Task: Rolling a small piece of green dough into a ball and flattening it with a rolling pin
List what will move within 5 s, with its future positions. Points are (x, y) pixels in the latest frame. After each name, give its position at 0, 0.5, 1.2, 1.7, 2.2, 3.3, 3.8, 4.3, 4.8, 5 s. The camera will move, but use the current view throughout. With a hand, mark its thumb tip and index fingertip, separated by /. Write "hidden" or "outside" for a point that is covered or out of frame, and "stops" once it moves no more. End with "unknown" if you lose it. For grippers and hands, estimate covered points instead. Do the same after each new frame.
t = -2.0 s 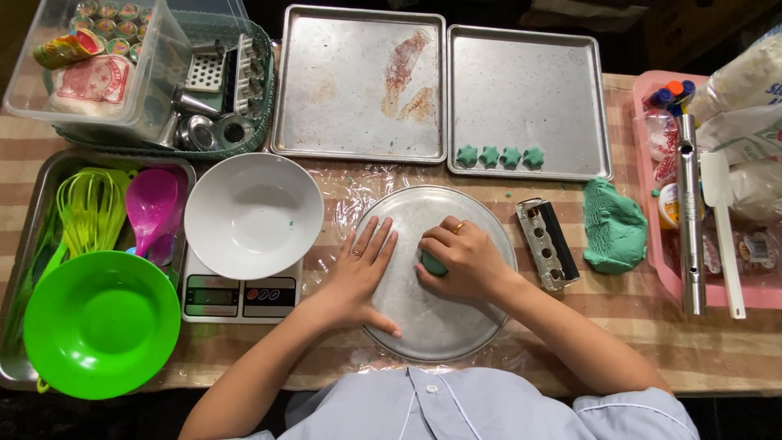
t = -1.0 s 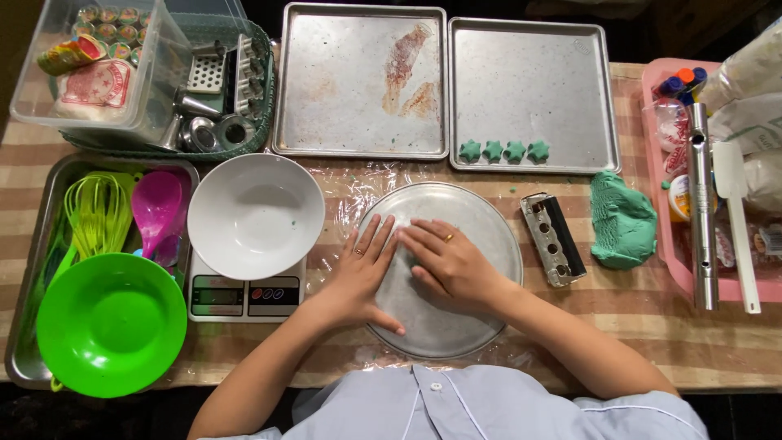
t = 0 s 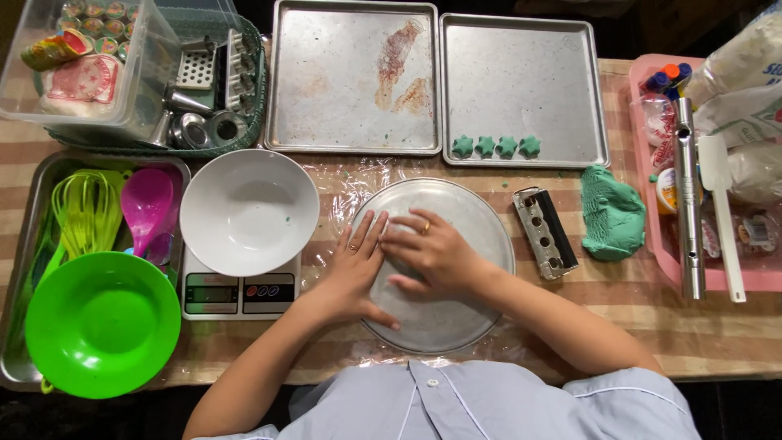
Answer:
steel rolling pin: (688, 198) (688, 198) (688, 198) (702, 196) (468, 268) (429, 267) (431, 280) (433, 292) (428, 265) (428, 256)
left hand: (396, 333)/(392, 230) (397, 333)/(393, 229) (402, 334)/(400, 231) (411, 309)/(403, 221) (422, 296)/(419, 241) (384, 284)/(373, 263) (386, 333)/(381, 268) (397, 358)/(380, 291) (396, 276)/(367, 231) (386, 249)/(373, 214)
right hand: (387, 281)/(380, 248) (397, 267)/(396, 248) (417, 289)/(417, 252) (705, 255)/(715, 248) (528, 285)/(525, 263) (476, 277)/(490, 260) (465, 284)/(485, 270) (468, 321)/(469, 275) (459, 261)/(457, 227) (458, 247)/(455, 216)

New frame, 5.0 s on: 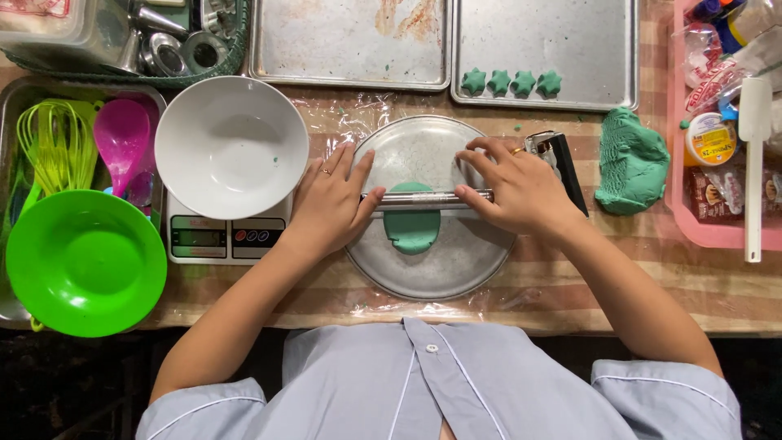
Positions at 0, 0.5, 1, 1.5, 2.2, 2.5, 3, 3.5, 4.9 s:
small piece of green dough: (412, 219) (412, 216) (413, 211) (413, 213) (412, 220) (410, 221) (412, 224) (410, 194) (410, 187)
steel rolling pin: (428, 199) (428, 174) (431, 189) (430, 199) (430, 211) (429, 218) (433, 236) (432, 215) (429, 213)
round metal plate: (429, 208) (429, 208) (429, 208) (429, 208) (429, 208) (429, 208) (429, 208) (427, 189) (425, 182)
left hand: (383, 191)/(369, 152) (361, 138)/(360, 121) (384, 186)/(371, 140) (394, 213)/(375, 170) (404, 221)/(380, 165) (414, 289)/(384, 185) (412, 310)/(390, 224) (403, 278)/(388, 207) (402, 230)/(380, 209)
right hand: (461, 190)/(460, 156) (461, 146)/(472, 148) (459, 186)/(466, 150) (463, 203)/(466, 172) (443, 229)/(454, 167) (441, 253)/(458, 182) (445, 305)/(460, 219) (441, 279)/(458, 200) (456, 228)/(479, 201)

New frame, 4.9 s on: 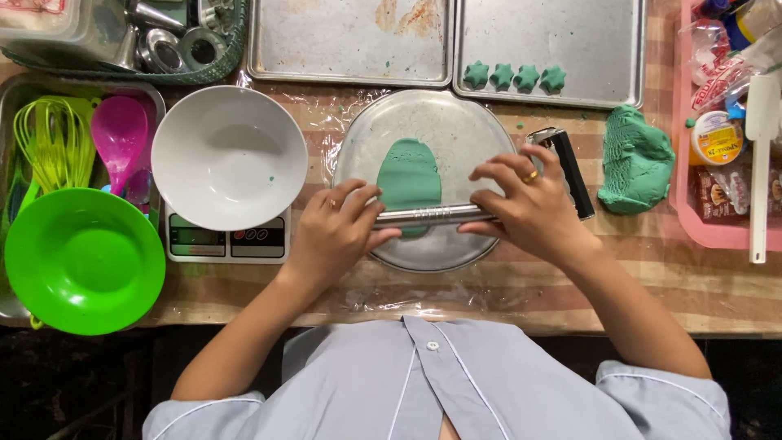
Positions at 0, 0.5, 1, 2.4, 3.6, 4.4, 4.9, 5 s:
steel rolling pin: (428, 215) (427, 189) (430, 169) (425, 148) (424, 201) (421, 196) (423, 206) (425, 221)
left hand: (401, 230)/(379, 209) (387, 160)/(374, 139) (351, 115)/(354, 107) (381, 105)/(371, 93) (413, 206)/(390, 150) (399, 170)/(374, 128) (399, 210)/(376, 159) (400, 243)/(381, 189)
right hand: (456, 228)/(479, 201) (450, 167)/(456, 145) (470, 105)/(489, 128) (452, 128)/(469, 88) (461, 203)/(467, 160) (458, 187)/(460, 158) (455, 214)/(460, 164) (457, 247)/(462, 193)

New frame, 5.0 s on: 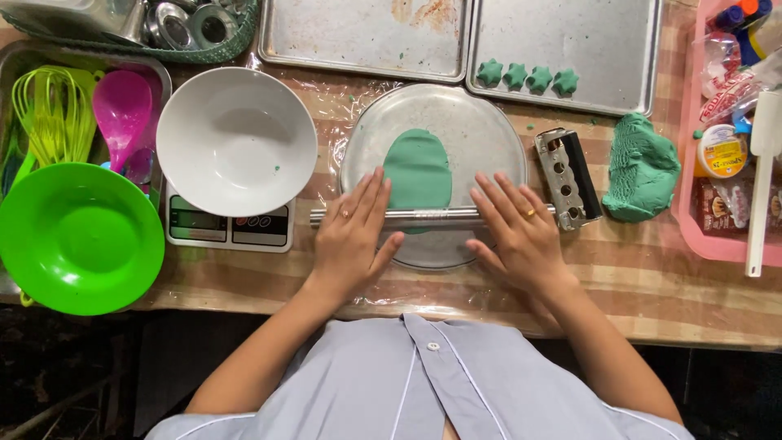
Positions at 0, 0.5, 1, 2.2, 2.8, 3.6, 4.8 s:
steel rolling pin: (433, 216) (435, 184) (438, 156) (436, 180) (435, 203) (436, 149) (433, 173)
left hand: (406, 237)/(390, 182) (399, 135)/(382, 110) (380, 65)/(369, 99) (430, 150)/(414, 114) (424, 224)/(410, 168) (396, 78)/(389, 65) (412, 151)/(405, 123)
right hand: (463, 244)/(471, 191) (459, 180)/(471, 137) (478, 113)/(493, 127) (467, 175)/(471, 142) (455, 233)/(470, 182) (463, 118)/(475, 124) (462, 175)/(484, 128)

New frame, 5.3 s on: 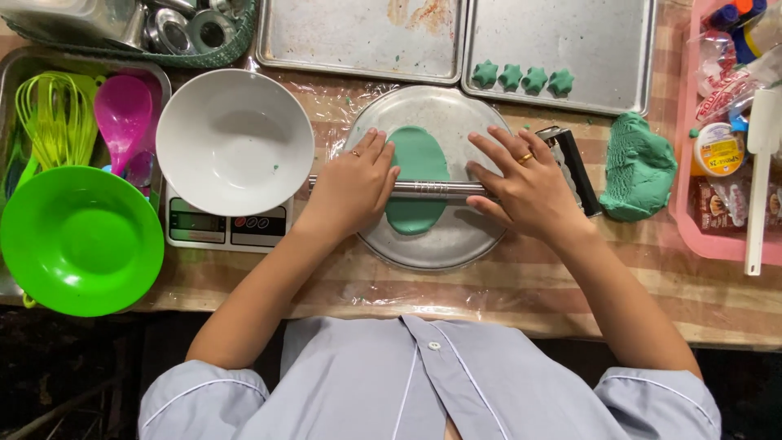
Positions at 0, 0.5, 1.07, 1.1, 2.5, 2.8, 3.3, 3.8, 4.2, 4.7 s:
steel rolling pin: (429, 188) (429, 201) (429, 229) (428, 228) (430, 221) (429, 208) (433, 166) (431, 167) (432, 202) (435, 216)
left hand: (399, 171)/(393, 143) (403, 181)/(383, 138) (393, 242)/(382, 190) (393, 240)/(382, 188) (385, 227)/(370, 179) (384, 182)/(365, 142) (365, 85)/(356, 67) (377, 93)/(369, 70) (387, 179)/(369, 140) (408, 233)/(387, 171)
right hand: (464, 200)/(472, 166) (457, 203)/(472, 144) (456, 260)/(469, 203) (456, 259)/(469, 202) (456, 251)/(470, 186) (452, 210)/(467, 159) (490, 98)/(503, 83) (484, 95)/(494, 77) (466, 199)/(480, 152) (465, 233)/(480, 177)

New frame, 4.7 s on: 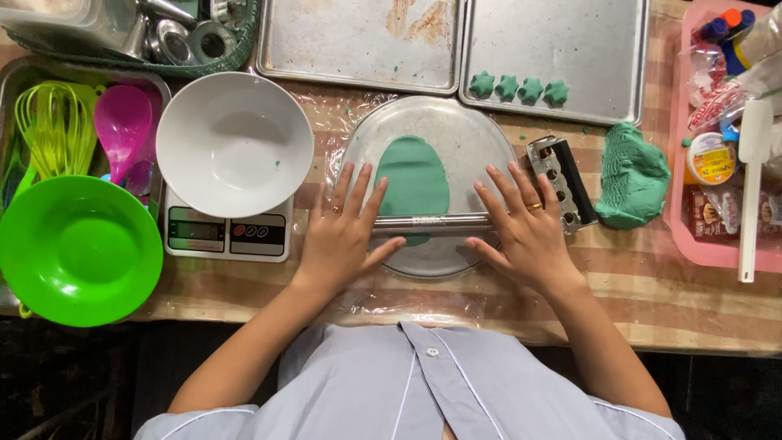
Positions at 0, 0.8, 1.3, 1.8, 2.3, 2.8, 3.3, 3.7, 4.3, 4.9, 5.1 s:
steel rolling pin: (433, 224) (427, 192) (427, 154) (429, 156) (426, 170) (429, 151) (428, 189) (424, 196) (425, 237) (420, 205) (425, 178)
left hand: (406, 241)/(386, 180) (416, 232)/(389, 168) (410, 123)/(390, 85) (405, 124)/(379, 83) (401, 163)/(378, 128) (401, 107)/(371, 75) (398, 205)/(380, 159) (394, 142)/(384, 111) (405, 254)/(391, 200) (393, 213)/(397, 195) (386, 172)/(385, 155)
right hand: (463, 241)/(477, 185) (428, 224)/(447, 156) (427, 145)/(437, 82) (428, 147)/(439, 85) (426, 180)/(427, 123) (429, 132)/(436, 76) (443, 244)/(438, 179) (452, 173)/(454, 124) (451, 261)/(453, 213) (471, 216)/(462, 203) (465, 187)/(458, 166)

